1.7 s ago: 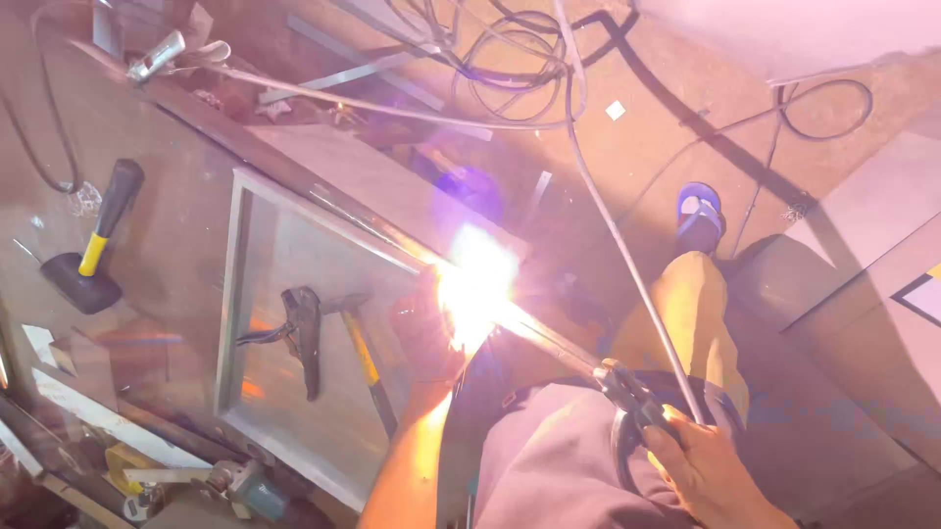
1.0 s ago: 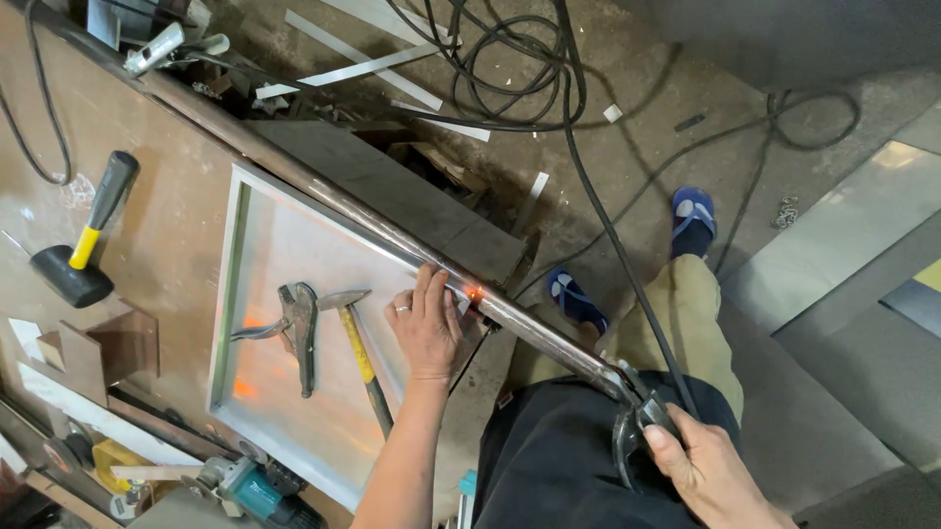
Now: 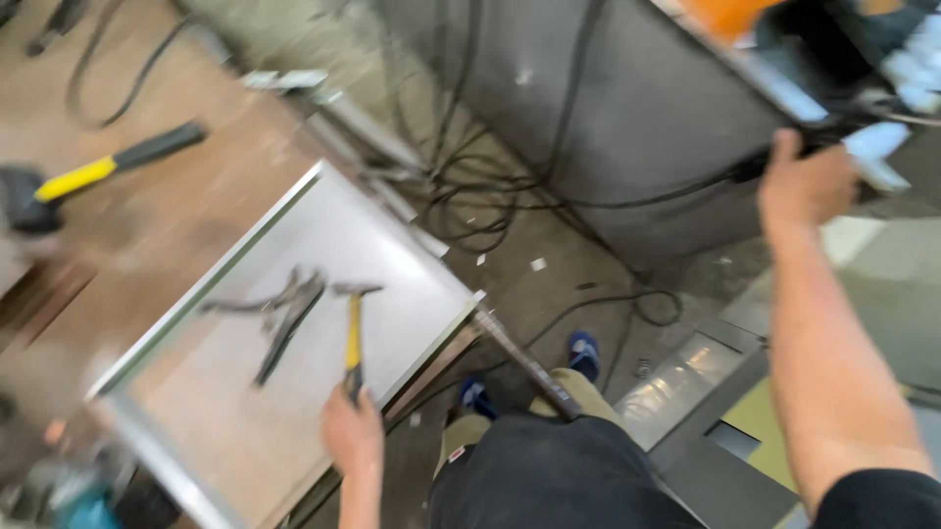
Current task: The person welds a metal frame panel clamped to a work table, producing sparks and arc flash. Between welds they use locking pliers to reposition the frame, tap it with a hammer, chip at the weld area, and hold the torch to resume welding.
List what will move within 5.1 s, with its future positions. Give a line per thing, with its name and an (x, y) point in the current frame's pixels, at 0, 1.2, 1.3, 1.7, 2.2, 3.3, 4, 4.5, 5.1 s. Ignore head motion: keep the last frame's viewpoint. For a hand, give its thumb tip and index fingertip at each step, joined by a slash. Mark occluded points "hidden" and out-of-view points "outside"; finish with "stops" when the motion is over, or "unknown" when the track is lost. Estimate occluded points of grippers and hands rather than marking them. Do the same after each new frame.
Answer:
rectangular metal tray panel: (279, 353) (328, 322) (330, 324) (337, 315) (333, 321) (324, 315) (324, 318) (330, 325) (348, 318)
small yellow-handled chipping hammer: (353, 360) (591, 297) (591, 294) (576, 303) (565, 317) (488, 364) (568, 362) (600, 355) (534, 353)
black welding electrode holder: (816, 135) hidden hidden hidden hidden hidden (836, 106) stops
left hand: (365, 389)/(343, 386) (466, 324)/(446, 335) (466, 327)/(447, 337) (467, 329)/(448, 340) (466, 332)/(447, 346) (468, 319)/(454, 330) (477, 313)/(461, 329) (447, 314)/(449, 340) (492, 325)/(487, 319)
right hand: (782, 135)/(823, 153) (581, 311)/(586, 305) (586, 298)/(591, 301) (567, 313)/(575, 320) (557, 324)/(564, 330) (486, 341)/(478, 357) (556, 348)/(557, 363) (588, 355)/(586, 364) (524, 342)/(525, 353)

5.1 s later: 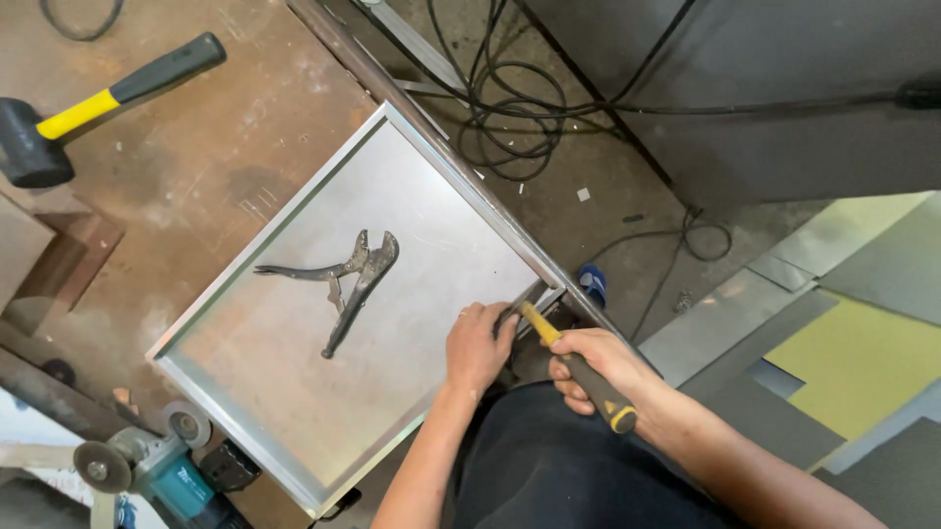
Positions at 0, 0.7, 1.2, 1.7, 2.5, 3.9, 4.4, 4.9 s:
small yellow-handled chipping hammer: (566, 357) (397, 366) stops
metal locking pliers: (353, 282) (317, 294) (479, 323) (494, 336) (485, 333) (471, 322) (462, 328) (396, 333)
left hand: (510, 315)/(504, 308) (344, 303)/(306, 286) (475, 360)/(421, 304) (490, 321)/(475, 326) (468, 359)/(463, 314) (460, 347)/(464, 331) (454, 320)/(456, 326) (409, 363)/(389, 347)
right hand: (554, 343)/(555, 355) (402, 360)/(413, 362) (464, 310)/(441, 323) (495, 303)/(474, 319) (472, 309)/(459, 319) (460, 307)/(455, 319) (457, 296)/(451, 310) (383, 325)/(388, 356)

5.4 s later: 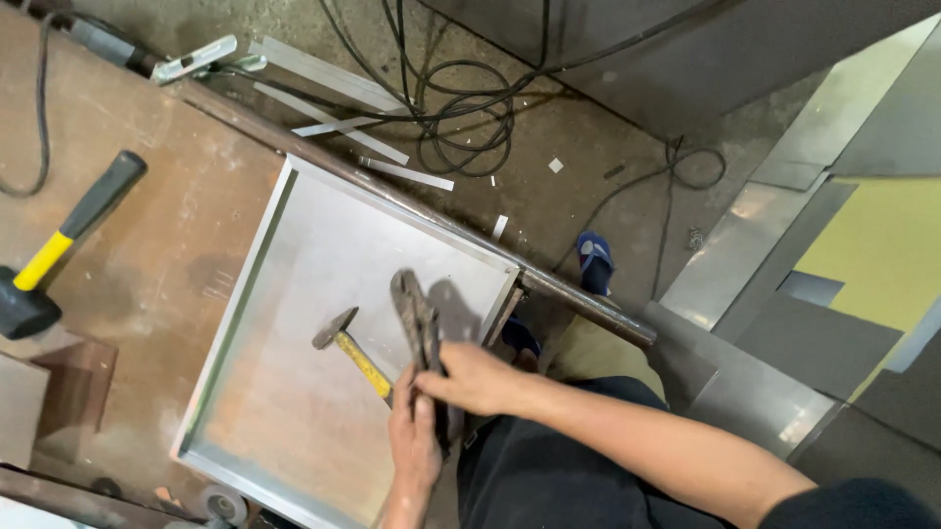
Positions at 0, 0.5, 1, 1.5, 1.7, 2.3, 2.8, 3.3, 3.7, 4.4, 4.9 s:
rectangular metal tray panel: (341, 350) (341, 350) (341, 350) (340, 337) (340, 344) (333, 352) (335, 355) (337, 362) (316, 377) (325, 313) (321, 294)
small yellow-handled chipping hammer: (385, 391) (400, 398) (472, 358) (634, 278) (612, 282) (601, 280) (602, 284) (549, 296) (413, 312) (452, 360) (438, 360)
metal locking pliers: (422, 345) (352, 412) (251, 339) stops
left hand: (429, 395)/(416, 367) (380, 417)/(374, 423) (437, 371)/(416, 368) (459, 275)/(474, 305) (460, 277)/(476, 307) (462, 280)/(479, 307) (461, 281)/(478, 306) (479, 301)/(488, 325) (481, 392)/(477, 413) (408, 414)/(397, 432) (479, 277)/(467, 282)
right hand: (420, 382)/(428, 375) (404, 401)/(428, 381) (496, 376)/(497, 348) (631, 299)/(642, 295) (613, 295)/(627, 289) (603, 284)/(621, 281) (597, 286)/(619, 281) (548, 296)/(576, 289) (444, 310)/(435, 292) (476, 372)/(482, 350) (490, 385)/(481, 368)

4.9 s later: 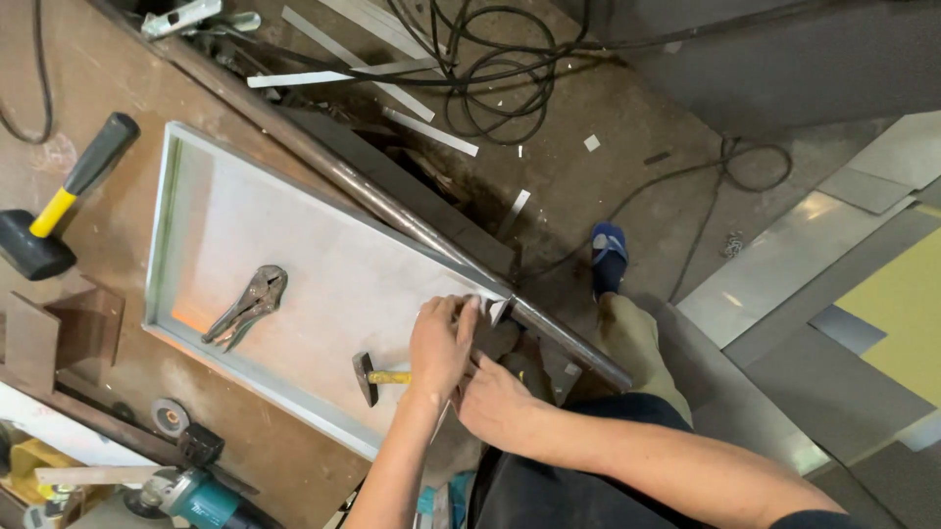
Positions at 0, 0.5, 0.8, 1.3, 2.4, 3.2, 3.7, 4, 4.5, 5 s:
rectangular metal tray panel: (312, 294) (307, 303) (299, 315) (283, 310) (294, 326) (299, 326) (299, 329) (304, 335) (297, 323) (294, 327)
small yellow-handled chipping hammer: (419, 379) (421, 386) (429, 396) (412, 394) (525, 399) (519, 420) (519, 439) (526, 430) (517, 441) (508, 460)
left hand: (471, 303)/(460, 303) (472, 280)/(471, 309) (469, 292)/(450, 278) (516, 280)/(489, 284) (446, 397)/(429, 393) (474, 388)/(458, 406) (467, 391)/(452, 405) (475, 387)/(431, 356) (474, 408)/(401, 365) (475, 412)/(404, 371)
right hand: (469, 408)/(464, 387) (469, 404)/(448, 372) (462, 412)/(462, 389) (461, 433)/(450, 374) (530, 426)/(544, 400) (526, 447)/(539, 406) (519, 461)/(528, 434) (524, 442)/(537, 415) (518, 471)/(529, 439) (510, 469)/(509, 418)

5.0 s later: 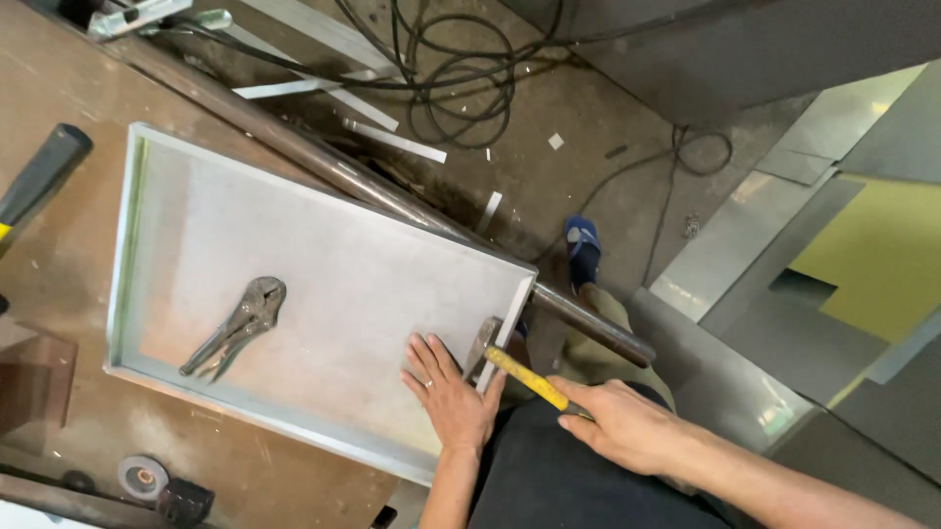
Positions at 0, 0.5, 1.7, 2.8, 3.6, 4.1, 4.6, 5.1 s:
rectangular metal tray panel: (306, 306) (301, 319) (280, 341) (280, 341) (280, 341) (297, 316) (298, 325) (287, 331)
small yellow-handled chipping hammer: (560, 401) (556, 391) (381, 374) stops
metal locking pliers: (238, 326) (238, 326) (453, 282) (454, 242) (402, 292) (406, 294) (405, 296) (409, 288)
black welding electrode holder: outside outside outside outside outside outside (669, 140) (516, 278)
left hand: (504, 373)/(426, 341) (503, 370)/(425, 341) (387, 357)/(366, 321) (401, 239)/(395, 214) (391, 285)/(331, 273) (368, 278)/(335, 263) (358, 279)/(338, 262) (362, 275)/(344, 261)
right hand: (565, 409)/(551, 364) (555, 413)/(545, 369) (452, 355)/(434, 336) (501, 291)/(454, 255) (478, 311)/(459, 268) outside unknown

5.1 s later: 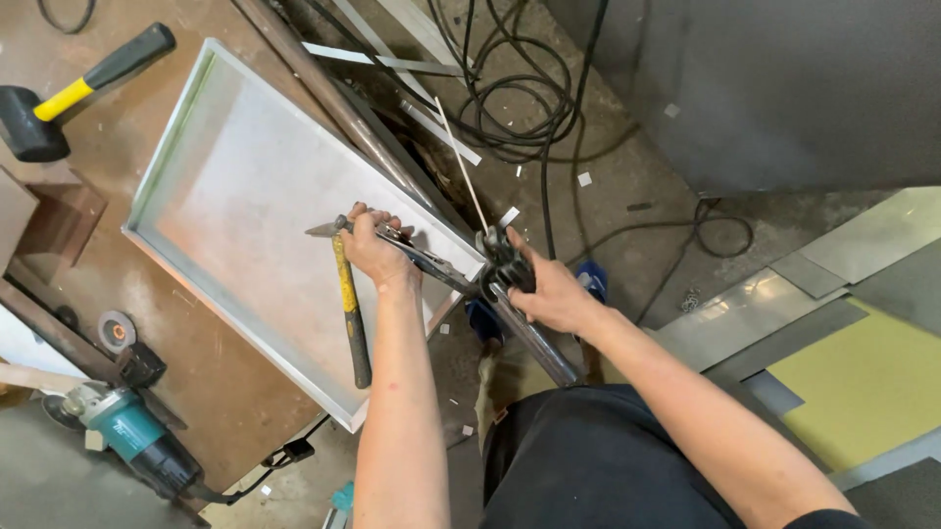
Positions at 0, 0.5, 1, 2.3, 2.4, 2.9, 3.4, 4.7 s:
rectangular metal tray panel: (294, 232) (292, 238) (306, 230) (319, 218) (324, 214) (315, 206) (313, 207) (273, 219)
black welding electrode holder: (507, 267) (494, 291) (480, 171) (509, 287) (512, 288) (637, 300) (658, 358) (471, 196)
left hand: (373, 214)/(363, 200) (371, 219)/(365, 206) (376, 218)/(366, 209) (375, 221)/(378, 221) (377, 220)/(382, 220) (374, 225)/(381, 219) (377, 228)/(381, 224) (386, 221)/(396, 226)
right hand: (513, 293)/(507, 228) (509, 311)/(498, 239) (462, 241)/(501, 171) (525, 313)/(513, 235) (530, 315)/(513, 247) (625, 328)/(640, 312) (645, 369)/(657, 363) (479, 262)/(491, 241)

